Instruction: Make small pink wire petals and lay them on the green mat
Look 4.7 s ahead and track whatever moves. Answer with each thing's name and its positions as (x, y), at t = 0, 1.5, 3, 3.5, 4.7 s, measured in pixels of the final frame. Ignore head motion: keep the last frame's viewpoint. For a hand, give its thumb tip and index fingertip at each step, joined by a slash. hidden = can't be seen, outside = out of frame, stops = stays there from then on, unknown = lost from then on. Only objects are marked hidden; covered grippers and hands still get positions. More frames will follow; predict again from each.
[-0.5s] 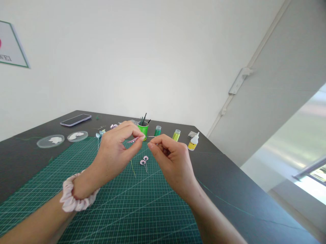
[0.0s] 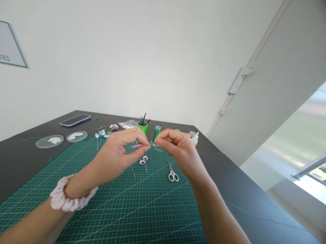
pink thread-wrapped wire petal: (141, 146) (140, 146) (138, 144) (133, 137) (137, 140)
left hand: (147, 144)/(148, 151) (147, 145)/(147, 153) (145, 142)/(146, 151) (138, 133)/(138, 141) (145, 139)/(145, 145)
right hand: (155, 139)/(158, 148) (152, 142)/(156, 150) (149, 141)/(153, 150) (140, 145)/(146, 155) (147, 147)/(149, 152)

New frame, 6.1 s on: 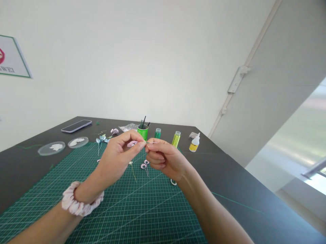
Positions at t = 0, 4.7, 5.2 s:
pink thread-wrapped wire petal: (137, 143) (123, 228) (117, 234)
left hand: (144, 142)/(144, 147) (139, 227)/(136, 225) (135, 231)/(133, 226)

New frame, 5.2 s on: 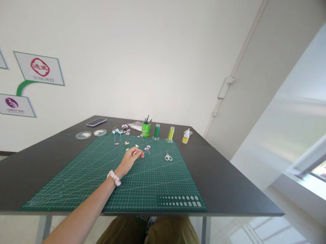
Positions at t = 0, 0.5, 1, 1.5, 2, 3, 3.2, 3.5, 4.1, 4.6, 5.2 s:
pink thread-wrapped wire petal: (136, 153) (138, 154) (138, 153) (137, 149) (140, 144) (140, 148) (140, 147) (139, 146) (139, 146) (142, 149) (142, 147)
left hand: (143, 152)/(142, 153) (144, 152)/(144, 155) (145, 153)/(143, 155) (143, 148)/(142, 151) (146, 142)/(145, 145) (146, 147)/(146, 149) (146, 146)/(145, 149) (144, 145)/(144, 148) (143, 145)/(143, 147) (147, 148)/(147, 151) (147, 147)/(147, 149)

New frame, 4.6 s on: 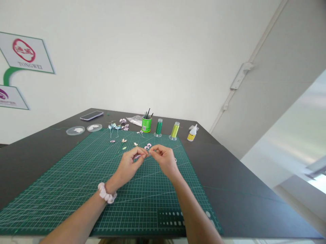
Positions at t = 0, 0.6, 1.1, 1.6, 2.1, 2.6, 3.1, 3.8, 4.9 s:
pink thread-wrapped wire petal: (139, 157) (138, 155) (135, 152) (135, 152) (138, 155) (138, 156) (134, 153) (137, 155) (133, 153)
left hand: (145, 155)/(146, 159) (145, 154)/(145, 158) (141, 150)/(141, 153) (140, 150)/(141, 153) (144, 154)/(145, 158) (146, 156)/(145, 160) (140, 151)/(140, 155) (142, 154)/(144, 158) (139, 151)/(140, 155)
right hand: (149, 152)/(150, 155) (147, 154)/(151, 157) (143, 154)/(147, 157) (144, 153)/(146, 158) (150, 152)/(149, 155) (148, 153)/(151, 156) (142, 157)/(146, 160) (148, 153)/(148, 156) (141, 156)/(144, 160)

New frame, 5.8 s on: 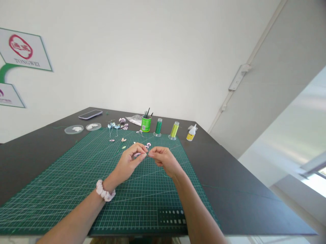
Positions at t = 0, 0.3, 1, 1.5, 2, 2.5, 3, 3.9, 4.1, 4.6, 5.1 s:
left hand: (146, 154)/(145, 158) (142, 150)/(143, 154) (144, 154)/(146, 157) (145, 153)/(146, 157) (141, 150)/(142, 153) (141, 152)/(142, 155) (147, 155)/(148, 158) (140, 150)/(141, 153) (142, 151)/(143, 155) (146, 155)/(147, 158) (144, 152)/(145, 156)
right hand: (147, 153)/(150, 156) (142, 156)/(146, 159) (148, 152)/(148, 156) (149, 152)/(151, 156) (142, 154)/(146, 158) (144, 155)/(143, 159) (149, 152)/(151, 155) (143, 154)/(145, 158) (148, 151)/(148, 155) (149, 151)/(151, 154) (146, 155)/(151, 157)

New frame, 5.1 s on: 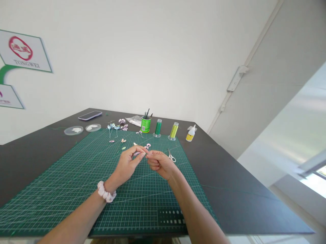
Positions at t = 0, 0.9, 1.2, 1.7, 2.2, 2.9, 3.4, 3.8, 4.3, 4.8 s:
left hand: (144, 152)/(145, 156) (140, 149)/(140, 152) (141, 149)/(142, 152) (144, 152)/(144, 154) (145, 152)/(145, 155) (141, 148)/(144, 154) (145, 152)/(144, 157) (143, 151)/(142, 157) (148, 156)/(144, 163) (144, 154)/(142, 159)
right hand: (146, 156)/(151, 157) (143, 154)/(145, 158) (145, 150)/(146, 151) (148, 149)/(149, 152) (148, 149)/(149, 153) (149, 149)/(150, 153) (148, 150)/(150, 154) (147, 151)/(148, 153) (148, 153)/(149, 155) (146, 153)/(147, 155)

